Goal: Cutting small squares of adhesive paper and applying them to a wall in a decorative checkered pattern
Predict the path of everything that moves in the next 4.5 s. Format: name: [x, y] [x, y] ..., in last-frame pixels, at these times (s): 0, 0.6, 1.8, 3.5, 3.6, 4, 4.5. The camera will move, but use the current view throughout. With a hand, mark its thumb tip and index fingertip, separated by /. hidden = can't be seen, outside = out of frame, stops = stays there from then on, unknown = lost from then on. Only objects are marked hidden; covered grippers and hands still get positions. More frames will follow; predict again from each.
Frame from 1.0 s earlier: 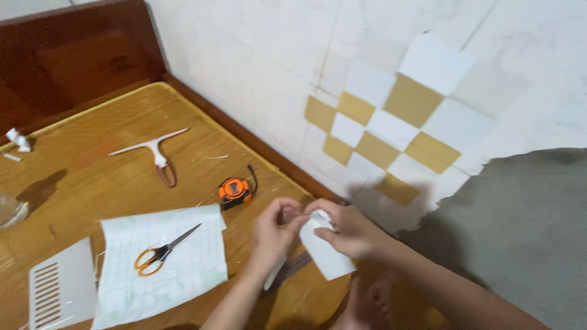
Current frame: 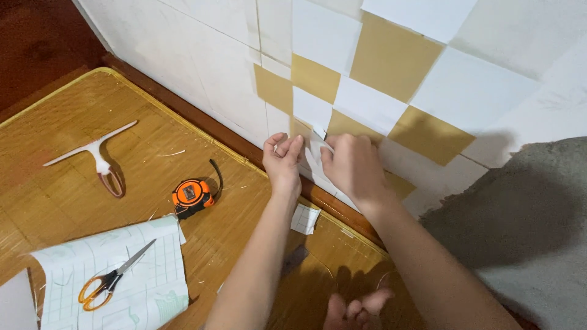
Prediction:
white adhesive paper square: [315, 149] [311, 155] [312, 157] [313, 167] [308, 168] [331, 169] hidden
white slotted plastic scraper: [15, 304] [15, 304] [15, 304] [131, 152] [218, 152] [301, 138] [293, 141]
left hand: [301, 137]/[283, 136] [302, 134]/[283, 136] [302, 246]/[304, 205] [142, 186]/[123, 171] [223, 165]/[203, 147] [312, 160]/[301, 141] [310, 158]/[304, 149]
right hand: [328, 150]/[339, 167] [328, 142]/[333, 144] [322, 143]/[330, 143] [334, 239]/[333, 226] [342, 177]/[318, 158] [332, 163]/[323, 155] [332, 163]/[320, 153]

